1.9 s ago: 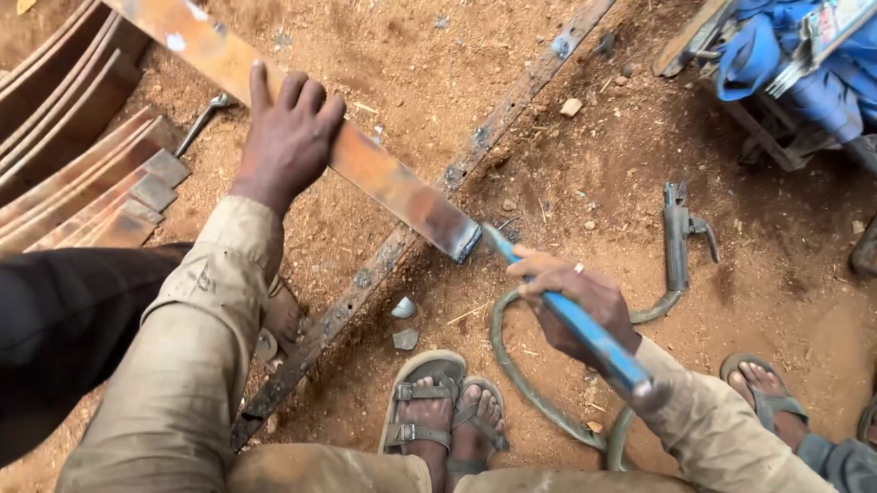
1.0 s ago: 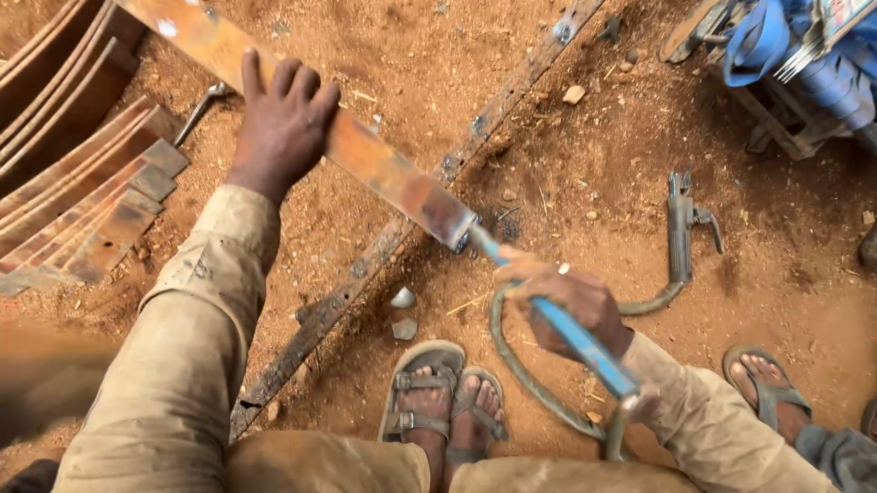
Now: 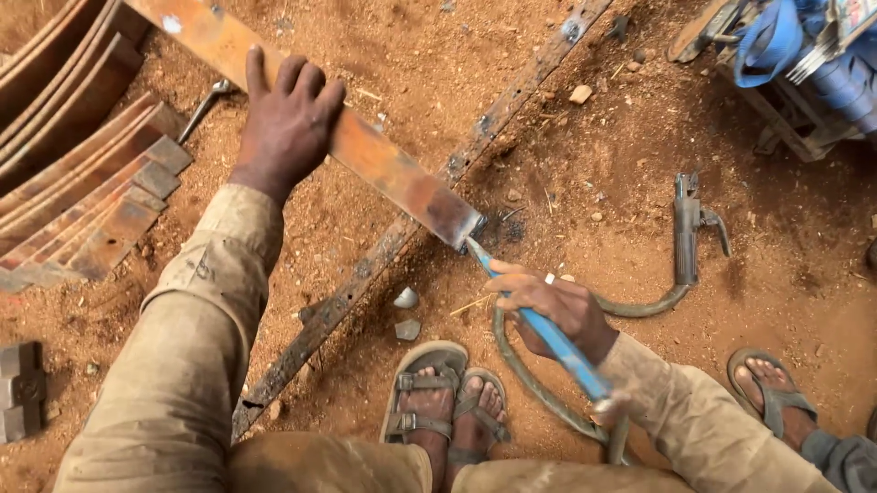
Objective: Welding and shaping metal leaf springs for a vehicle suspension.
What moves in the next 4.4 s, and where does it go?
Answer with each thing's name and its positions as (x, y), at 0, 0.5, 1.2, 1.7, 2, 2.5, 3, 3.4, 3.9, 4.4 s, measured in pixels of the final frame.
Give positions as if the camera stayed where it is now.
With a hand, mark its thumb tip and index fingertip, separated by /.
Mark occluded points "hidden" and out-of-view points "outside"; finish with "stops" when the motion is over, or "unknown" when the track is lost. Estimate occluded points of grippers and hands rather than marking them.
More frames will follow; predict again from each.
rusty curved leaf spring: (225, 44) (232, 50) (245, 51) (239, 58) (242, 58) (237, 54) (235, 53) (260, 14) (266, 20) (260, 15)
blue chisel: (541, 326) (570, 311) (701, 237) (707, 192) (692, 195) (638, 153) (633, 176) (634, 201) (615, 260) (599, 244)
left hand: (338, 114)/(331, 95) (331, 123)/(332, 102) (340, 88)/(336, 79) (331, 86)/(331, 82) (332, 85)/(328, 85) (325, 80)/(326, 81) (316, 84)/(320, 84) (361, 54)/(353, 49) (355, 59)/(350, 52) (350, 55)/(347, 44)
right hand: (515, 300)/(511, 298) (530, 286)/(532, 287) (631, 195)/(669, 189) (629, 151)/(659, 146) (608, 158)/(634, 150) (571, 156)/(586, 148) (577, 180)/(587, 170) (573, 196)/(594, 186) (568, 227)/(575, 227) (551, 228)/(557, 225)

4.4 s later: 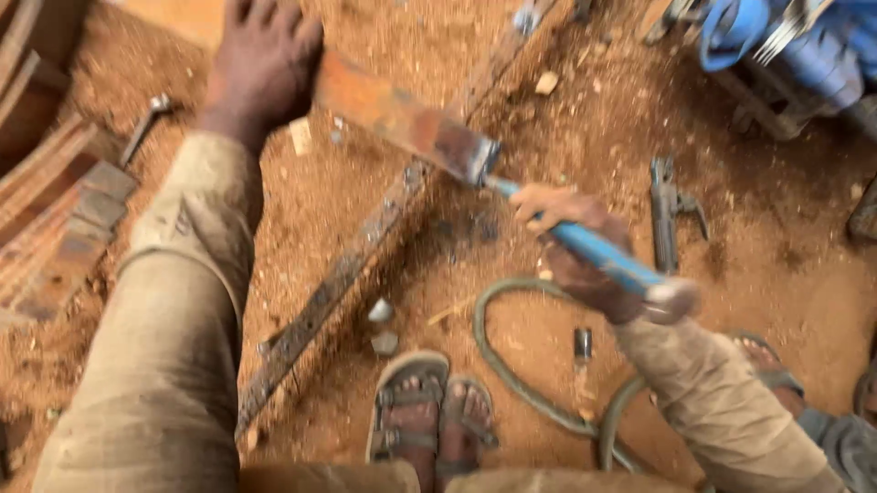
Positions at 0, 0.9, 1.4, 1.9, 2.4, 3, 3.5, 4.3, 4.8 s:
rusty curved leaf spring: (199, 16) (221, 22) (211, 24) (213, 19) (215, 30) (203, 16) (203, 21) outside outside
blue chisel: (582, 241) (586, 229) (622, 233) (585, 236) (635, 243) (603, 239) (577, 238) (593, 237) (619, 263)
left hand: (305, 51)/(300, 39) (304, 56)/(309, 41) (296, 58)/(297, 41) (305, 68)/(304, 47) (305, 56)/(303, 41) (299, 50)/(297, 35) (301, 58)/(297, 40) (278, 54)/(282, 30) (266, 46)/(273, 7)
right hand: (531, 227)/(535, 225) (536, 222)/(553, 213) (548, 215)/(576, 204) (530, 217)/(559, 208) (549, 206)/(586, 199) (528, 220)/(553, 210) (530, 217)/(548, 217) (534, 225)/(548, 216) (542, 231)/(556, 218)

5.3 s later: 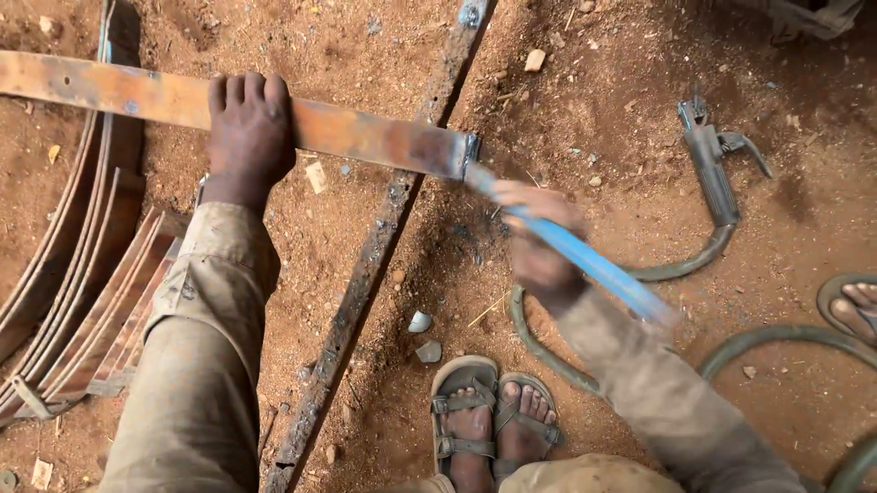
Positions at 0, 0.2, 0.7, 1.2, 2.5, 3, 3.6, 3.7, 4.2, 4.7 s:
rusty curved leaf spring: (185, 101) (180, 98) (180, 97) (176, 99) (177, 96) (174, 104) (290, 146) (289, 152) (153, 59) (153, 59)
blue chisel: (569, 246) (603, 253) (554, 258) (535, 274) (526, 219) (573, 233) (399, 344) stops
welding electrode holder with cable: (710, 162) (710, 162) (710, 162) (710, 162) (710, 162) (710, 162) (710, 162) (715, 173) (752, 170) (446, 448)
left hand: (273, 118)/(268, 94) (271, 121)/(267, 87) (269, 115)/(265, 82) (269, 117)/(264, 83) (264, 113)/(263, 76) (264, 118)/(259, 89) (274, 147)/(275, 132) (279, 147)/(278, 123) (349, 234)/(357, 187) (515, 327)/(536, 302)
right hand: (530, 231)/(543, 227) (519, 227)/(529, 223) (524, 239)/(535, 228) (492, 240)/(503, 231) (513, 203)/(523, 187) (523, 224)/(528, 216) (661, 219)/(652, 206) (700, 209)/(759, 190) (729, 187)/(746, 187) (532, 268)/(512, 274)

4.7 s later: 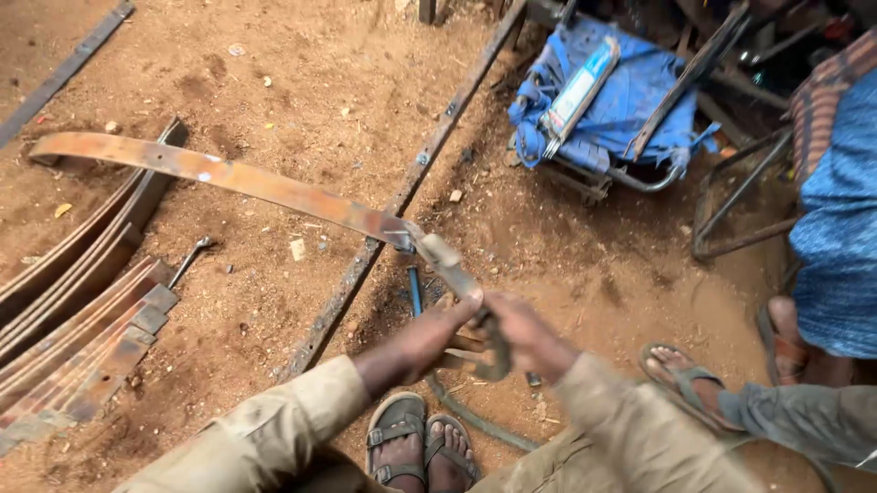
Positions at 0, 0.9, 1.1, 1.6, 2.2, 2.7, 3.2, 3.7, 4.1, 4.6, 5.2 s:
welding electrode holder with cable: (452, 271) (452, 285) (443, 282) (445, 279) (452, 291) (447, 275) stops
left hand: (473, 298)/(484, 311) (474, 319)/(470, 329) (462, 320)/(460, 329) (464, 317)/(454, 318) (473, 331)/(458, 341) (467, 313)/(451, 313) (465, 314)/(454, 308) (464, 315)/(451, 311) stops
right hand: (481, 293)/(469, 307) (463, 323)/(462, 321) (454, 327)/(459, 315) (457, 321)/(460, 314) (455, 326)/(467, 312) (455, 322)/(462, 311) (455, 322)/(459, 316) (458, 320)/(462, 311) (459, 321)/(459, 315) (457, 317)/(457, 315) (451, 324)/(461, 310)

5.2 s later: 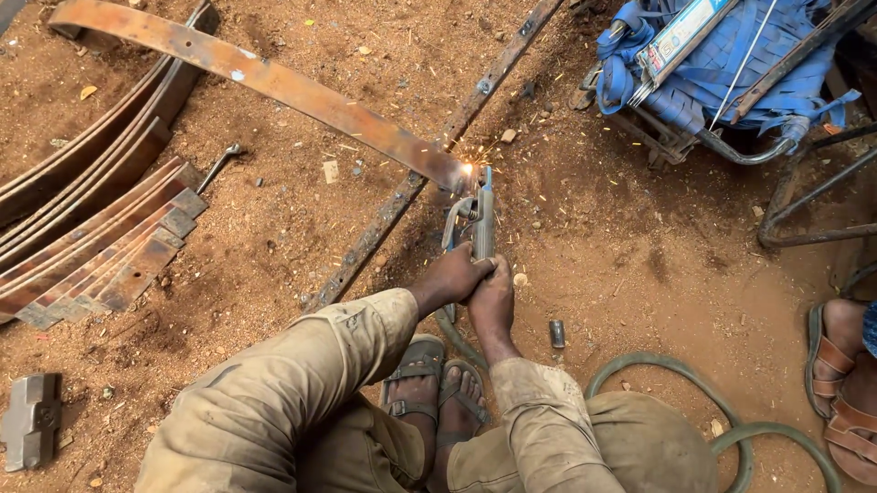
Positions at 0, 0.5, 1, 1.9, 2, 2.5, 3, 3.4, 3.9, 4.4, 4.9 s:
left hand: (494, 260)/(473, 260) (493, 262)/(474, 256) (494, 262)/(474, 255) (493, 263)/(474, 258) (492, 264)/(473, 257) (495, 264)/(472, 264) (490, 263)/(471, 264) (491, 262)/(474, 262) (488, 262)/(470, 274) (479, 265)/(455, 266) (481, 266)/(464, 263)
right hand: (479, 270)/(490, 257) (482, 266)/(483, 262) (480, 266)/(482, 260) (479, 268)/(479, 267) (483, 268)/(482, 264) (486, 265)/(479, 269) (484, 268)/(477, 265) (480, 266)/(475, 267) (475, 269)/(477, 268) (469, 269)/(470, 268) (470, 264)/(466, 264)

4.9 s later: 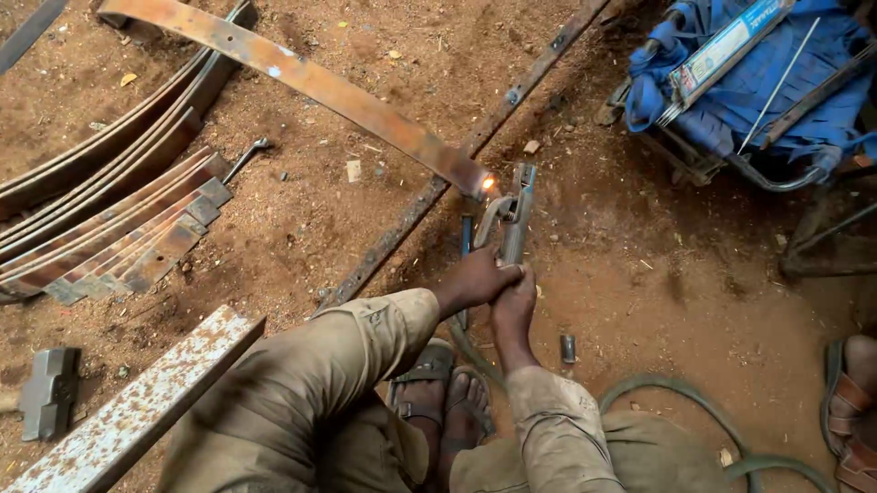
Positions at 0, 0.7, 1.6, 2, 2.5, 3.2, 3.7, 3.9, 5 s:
welding electrode holder with cable: (517, 219) (526, 230) (455, 210) (515, 242) (594, 252) (578, 266) (619, 227) (619, 203) (574, 262)
welding rod: hidden hidden (687, 161) (479, 244) (618, 284) (576, 223) (542, 210) (500, 129) (412, 169)
left hand: (522, 271)/(503, 266) (542, 313)/(536, 293) (493, 271)/(472, 268) (536, 302)/(525, 299) (579, 376)/(575, 295) (560, 340)/(562, 319) (501, 254)/(501, 226) (475, 218)/(483, 207) (439, 182)/(438, 154)
right hand: (509, 267)/(504, 266) (693, 154)/(687, 152) (654, 219)/(640, 231) (517, 424)/(516, 431) (583, 304)/(569, 285) (574, 307)/(553, 288) (579, 306)/(626, 238) (596, 277)/(638, 224) (555, 341)/(607, 263)

